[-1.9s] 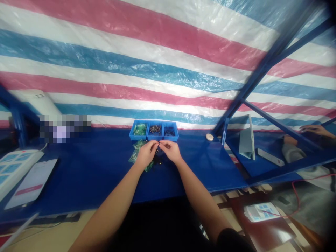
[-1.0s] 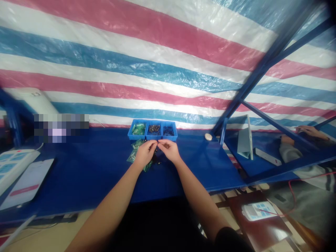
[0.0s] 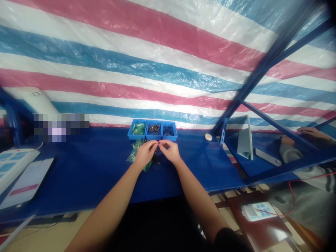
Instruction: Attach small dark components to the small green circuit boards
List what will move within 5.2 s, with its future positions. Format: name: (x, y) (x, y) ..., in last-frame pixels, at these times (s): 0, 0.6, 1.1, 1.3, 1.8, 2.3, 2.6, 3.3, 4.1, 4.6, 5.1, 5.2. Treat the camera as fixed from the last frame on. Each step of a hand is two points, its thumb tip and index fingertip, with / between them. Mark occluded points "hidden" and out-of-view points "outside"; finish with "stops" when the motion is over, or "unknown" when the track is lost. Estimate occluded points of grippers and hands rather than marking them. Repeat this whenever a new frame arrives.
right hand: (160, 145)/(159, 143) (160, 145)/(159, 142) (159, 145)/(158, 141) (160, 145)/(159, 141) (159, 146)/(158, 142) (159, 145)/(158, 142) (159, 145)/(158, 142) (165, 142)/(164, 139) (161, 149)/(161, 149) (160, 145)/(159, 145) (167, 129)/(166, 128) (166, 130)/(165, 130)

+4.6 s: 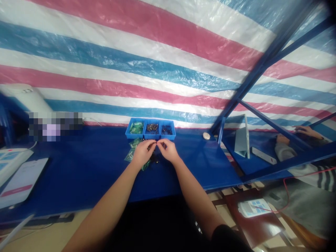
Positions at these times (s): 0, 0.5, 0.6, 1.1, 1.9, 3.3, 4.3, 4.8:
right hand: (158, 145)/(157, 144) (165, 128)/(164, 128) (165, 129)/(164, 129) (165, 131)/(163, 130) unknown

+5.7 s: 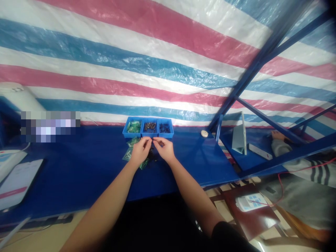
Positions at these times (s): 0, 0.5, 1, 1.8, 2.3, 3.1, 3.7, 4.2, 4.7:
right hand: (155, 142)/(154, 139) (156, 141)/(155, 138) (159, 140)/(158, 139) (163, 140)/(160, 139) (161, 154)/(157, 154) (157, 142)/(157, 141) stops

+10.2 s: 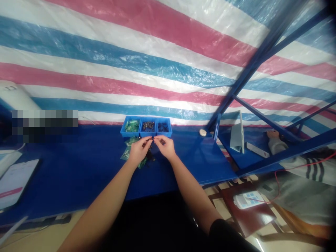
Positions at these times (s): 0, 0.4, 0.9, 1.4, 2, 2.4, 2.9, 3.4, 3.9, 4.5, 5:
right hand: (156, 140)/(155, 138) (164, 134)/(164, 130) (154, 164)/(153, 159) (154, 146)/(151, 145) (153, 144)/(152, 140) (153, 142)/(152, 139) (154, 144)/(154, 142) (154, 143)/(154, 141) (154, 142)/(153, 138) stops

